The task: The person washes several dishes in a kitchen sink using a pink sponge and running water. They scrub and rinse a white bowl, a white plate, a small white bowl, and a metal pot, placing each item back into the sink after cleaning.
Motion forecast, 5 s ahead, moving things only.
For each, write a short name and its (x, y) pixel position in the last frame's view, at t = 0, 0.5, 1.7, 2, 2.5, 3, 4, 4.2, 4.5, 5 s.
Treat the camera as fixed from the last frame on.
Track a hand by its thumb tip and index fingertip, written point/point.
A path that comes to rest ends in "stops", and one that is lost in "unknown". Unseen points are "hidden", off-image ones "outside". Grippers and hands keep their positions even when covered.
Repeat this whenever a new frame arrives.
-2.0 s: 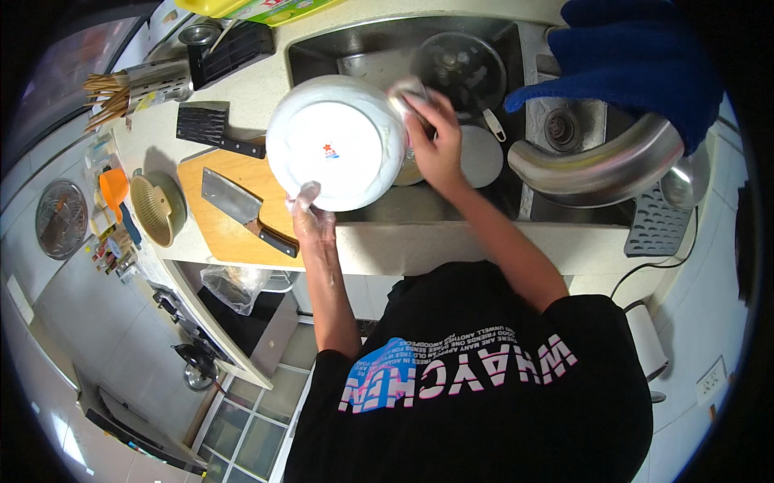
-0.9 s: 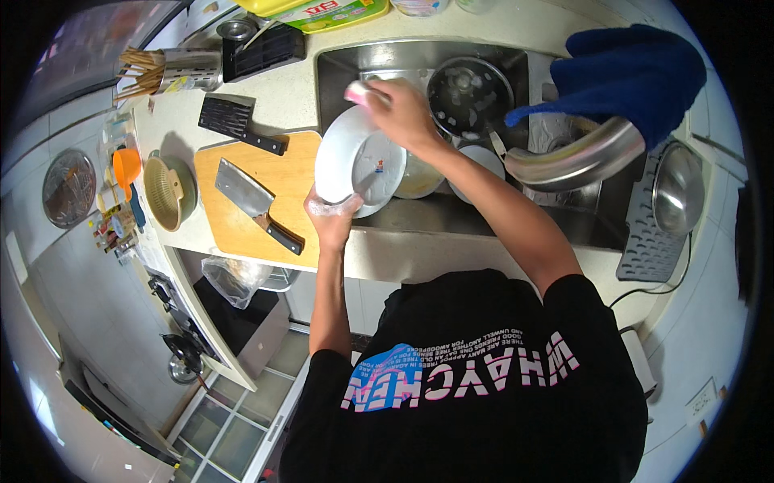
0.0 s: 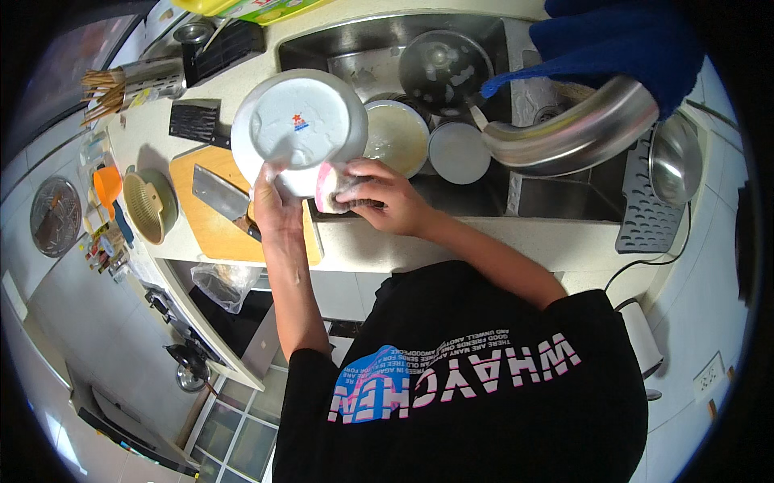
white bowl with red and blue logo: (299, 133) (325, 143) (352, 157) (331, 179) (331, 197) (337, 133) (353, 80) (354, 82) (358, 77) (358, 77)
pink sponge: (334, 187) (357, 191) (375, 111) (413, 161) (269, 122) (477, 198) (489, 197) (490, 194) (484, 199) (500, 191)
left hand: (279, 165)/(277, 147) (296, 181)/(294, 154) (330, 201)/(327, 181) (310, 236)/(305, 193) (308, 248)/(298, 207) (338, 157)/(327, 140) (382, 124)/(385, 96) (376, 129)/(359, 104) (372, 157)/(359, 158) (366, 153)/(368, 145)
right hand: (356, 192)/(352, 182) (382, 190)/(383, 191) (393, 137)/(383, 121) (414, 163)/(410, 147) (297, 127)/(274, 113) (478, 206)/(476, 191) (496, 200)/(495, 181) (496, 199)/(497, 179) (489, 203)/(489, 183) (505, 195)/(505, 177)

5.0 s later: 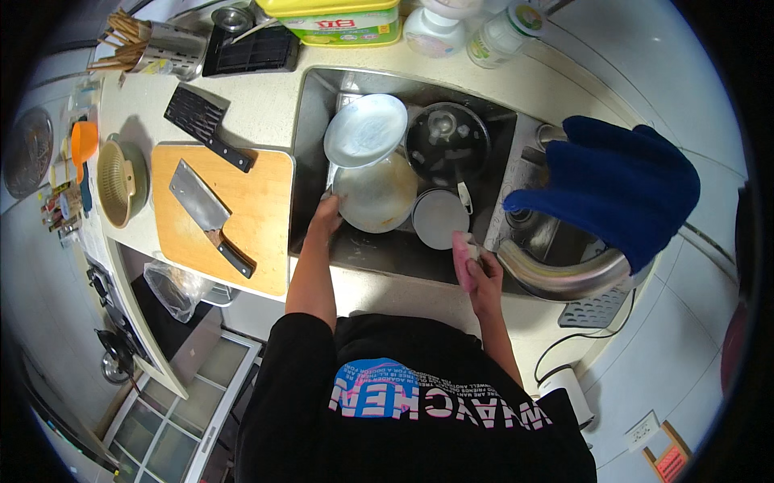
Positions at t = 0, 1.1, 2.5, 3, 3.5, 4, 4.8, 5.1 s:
white bowl with blue pattern: (375, 192) (336, 211) (349, 197) (343, 188) (341, 181) (352, 189) (364, 202) (372, 198)
pink sponge: (466, 260) (379, 234) (353, 247) (379, 214) (385, 176) (370, 155) (376, 175) (335, 194)
left hand: (344, 194)/(346, 186) (301, 231)/(297, 207) (300, 203)/(317, 192) (300, 196)/(301, 179) (296, 190)/(298, 173) (306, 200)/(307, 184) (314, 204)/(334, 190) (314, 199)/(335, 185)
right hand: (469, 264)/(472, 248) (387, 240)/(388, 224) (369, 247)/(359, 247) (388, 228)/(378, 225) (391, 196)/(382, 192) (380, 192)/(369, 192) (374, 197)/(359, 191) (347, 212)/(338, 205)

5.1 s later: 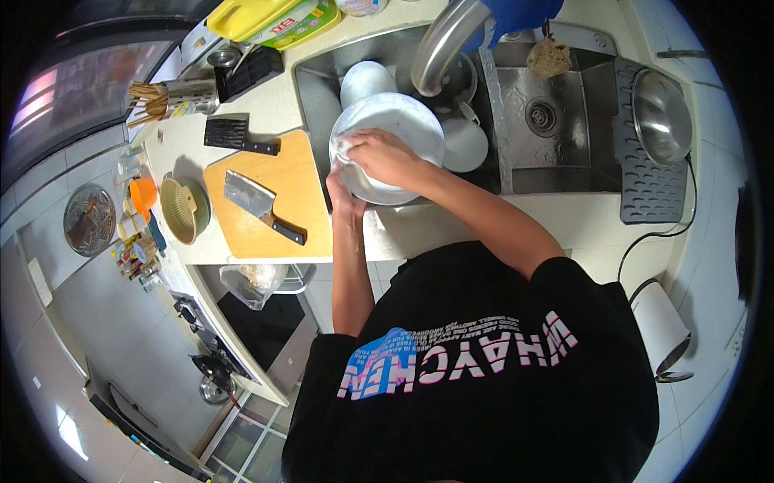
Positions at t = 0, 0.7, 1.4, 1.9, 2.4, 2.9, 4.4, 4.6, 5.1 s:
white bowl with blue pattern: (387, 147) (364, 149) (381, 154) (384, 169) (389, 164) (395, 156) (334, 141) (343, 137) (362, 155)
pink sponge: (346, 149) (368, 179) (382, 184) (386, 183) (423, 151) (459, 121) (327, 118) (347, 99) (365, 138)
left hand: (335, 161)/(351, 147) (321, 164)/(337, 149) (342, 165)/(354, 159) (348, 160)/(363, 163) (336, 158)/(368, 144) (376, 185)/(360, 158) (339, 169)/(316, 150) (354, 160)/(335, 144) (368, 168)/(352, 150)
right hand: (361, 160)/(353, 157) (385, 195)/(370, 187) (396, 193)/(379, 184) (400, 192)/(383, 178) (399, 176)/(389, 149) (421, 131)/(422, 121) (346, 129)/(333, 110) (352, 120)/(339, 102) (378, 152)/(366, 137)

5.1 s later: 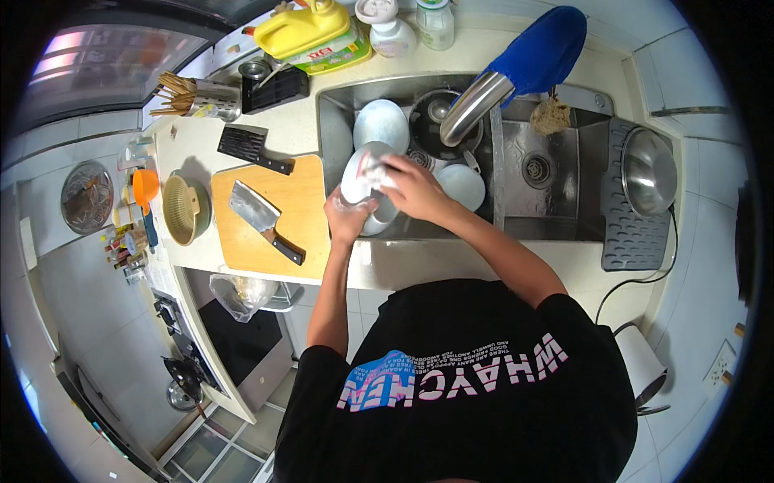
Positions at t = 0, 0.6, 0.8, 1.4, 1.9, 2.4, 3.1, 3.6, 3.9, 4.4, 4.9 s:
white bowl with blue pattern: (370, 187) (384, 197) (386, 193) (386, 201) (388, 193) (400, 175) (393, 181) (371, 178) (364, 180) (365, 191) (372, 194)
pink sponge: (377, 171) (386, 176) (404, 166) (382, 177) (391, 165) (379, 209) (428, 199) (424, 183) (419, 179) (404, 187) (392, 176)
left hand: (374, 200)/(361, 182) (390, 208)/(381, 189) (387, 204)/(378, 189) (387, 197)/(387, 189) (372, 183)/(381, 187) (398, 181)/(402, 190) (391, 194)/(385, 164) (352, 204)/(349, 192) (345, 212)/(344, 195) (352, 224)/(342, 203) (359, 224)/(347, 207)
right hand: (387, 187)/(378, 171) (393, 179)/(387, 171) (404, 171)/(402, 163) (390, 184)/(383, 173) (394, 175)/(391, 163) (395, 218)/(382, 214) (426, 210)/(426, 195) (420, 201)/(410, 188) (422, 187)/(416, 170) (415, 200)/(406, 192) (403, 191)/(390, 177)

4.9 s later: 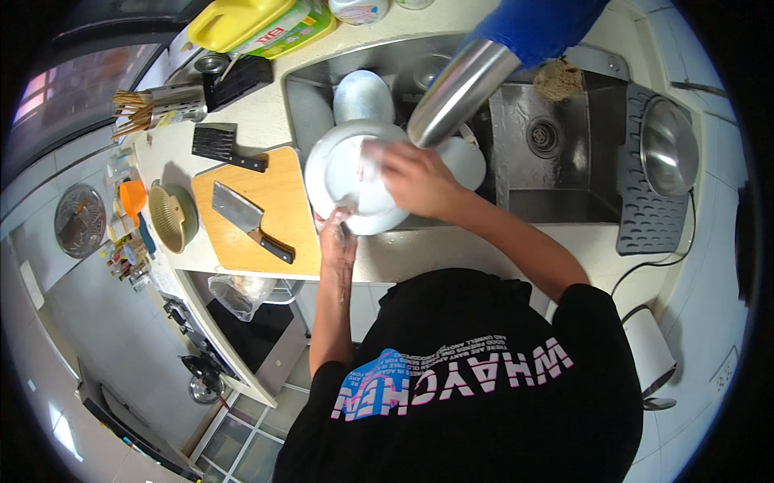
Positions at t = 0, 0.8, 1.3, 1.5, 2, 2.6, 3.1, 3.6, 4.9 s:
white bowl with blue pattern: (358, 178) (358, 184) (354, 126) (366, 110) (357, 108) (360, 108) (361, 108) (372, 112) (385, 154)
pink sponge: (374, 161) (393, 123) (478, 190) (492, 181) (477, 178) (497, 183) (434, 163) (501, 176) (491, 201)
left hand: (346, 214)/(332, 195) (342, 227)/(317, 199) (361, 157)/(346, 136) (373, 137)/(359, 115) (389, 123)/(383, 109) (394, 129)/(387, 95) (386, 146)/(381, 112) (380, 137)/(376, 129) (366, 178)/(357, 159)
right hand: (389, 177)/(371, 163) (397, 141)/(394, 120) (480, 196)/(479, 177) (494, 185)/(495, 164) (490, 181)/(493, 168) (509, 191)/(509, 174) (446, 173)/(439, 152) (504, 183)/(505, 164) (494, 206)/(491, 188)

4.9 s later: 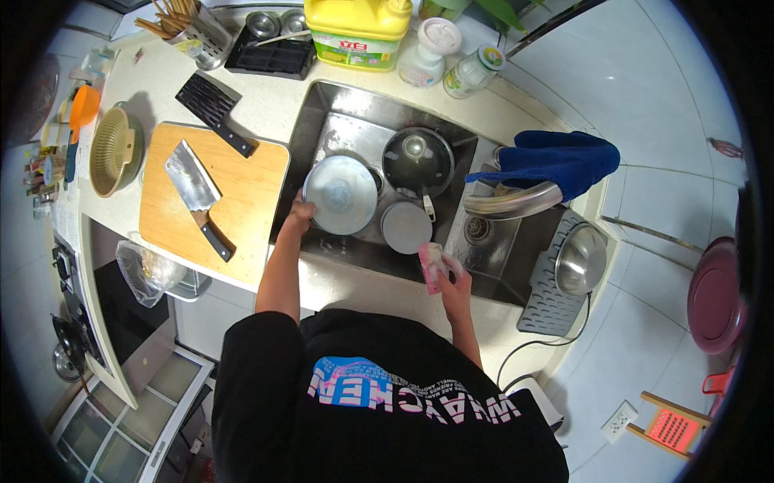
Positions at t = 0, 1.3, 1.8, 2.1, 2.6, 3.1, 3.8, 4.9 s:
pink sponge: (435, 267) (449, 348) (460, 330) (451, 338) (450, 346) (447, 337) (442, 337) (447, 356)
black metal pot: (418, 162) (421, 164) (417, 162) (418, 160) (407, 161) (361, 185) (342, 219) (388, 179)
metal ladle with white handle: (423, 181) (426, 187) (415, 184) (406, 178) (428, 183) (393, 201) (378, 221) (404, 204)
left hand: (314, 208)/(310, 188) (409, 184)/(396, 169) (398, 178)/(393, 157) (394, 162)/(395, 137) (375, 158)/(384, 134) (311, 191)/(323, 154) (291, 222)/(309, 182) (347, 161)/(374, 130)
right hand: (438, 271)/(438, 256) (452, 352)/(463, 336) (467, 334)/(474, 319) (458, 344)/(464, 331) (454, 352)/(461, 341) (453, 343)/(457, 330) (449, 344)/(455, 329) (453, 362)/(461, 348)

